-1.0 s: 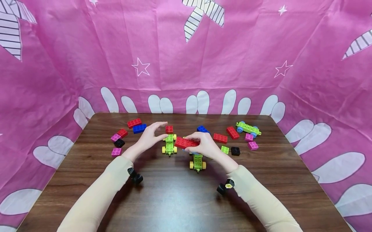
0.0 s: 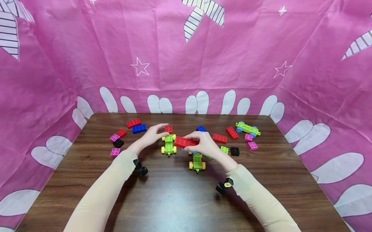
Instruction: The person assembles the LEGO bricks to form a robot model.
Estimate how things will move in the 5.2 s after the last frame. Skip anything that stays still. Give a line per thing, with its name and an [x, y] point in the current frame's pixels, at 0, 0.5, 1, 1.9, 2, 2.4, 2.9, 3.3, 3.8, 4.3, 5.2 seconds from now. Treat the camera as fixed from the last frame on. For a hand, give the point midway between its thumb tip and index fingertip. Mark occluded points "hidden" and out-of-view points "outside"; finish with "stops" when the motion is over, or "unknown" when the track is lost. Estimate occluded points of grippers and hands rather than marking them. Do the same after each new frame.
long red brick beam: [189, 144] [188, 143] [188, 142] [182, 145] [181, 146] [179, 148] stops
green yellow-wheeled base with red brick: [169, 143] [169, 143] [167, 148] [166, 164] stops
left hand: [171, 129] [172, 130] [171, 134] [170, 151] [170, 152] [170, 154] stops
right hand: [187, 144] [186, 144] [185, 143] [179, 147] [178, 148] [176, 150] stops

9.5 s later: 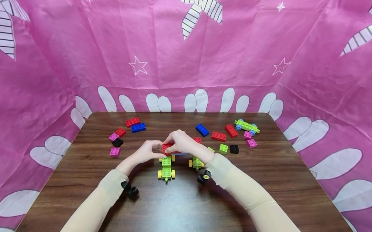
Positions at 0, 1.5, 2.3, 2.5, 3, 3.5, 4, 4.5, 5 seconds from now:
long red brick beam: [174, 148] [178, 149] [180, 148] [180, 148] [180, 148] [183, 147] stops
left hand: [169, 154] [170, 151] [180, 138] [185, 138] [191, 142] [197, 146] [196, 150] [195, 148] [194, 146]
right hand: [167, 150] [169, 144] [192, 131] [197, 131] [204, 136] [204, 140] [203, 143] [203, 144] [201, 147]

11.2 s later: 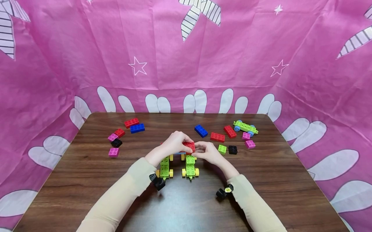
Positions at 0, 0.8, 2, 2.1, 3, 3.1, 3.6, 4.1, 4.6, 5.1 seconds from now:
left hand: [197, 148] [197, 148] [193, 150] [192, 150] stops

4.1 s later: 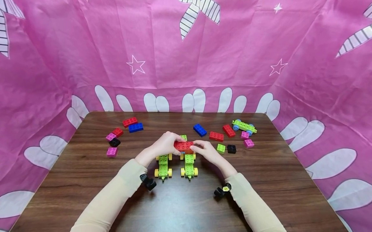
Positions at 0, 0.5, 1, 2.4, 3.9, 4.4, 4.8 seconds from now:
left hand: [187, 150] [187, 150] [188, 150] [189, 149] [184, 145] [181, 143] [169, 139]

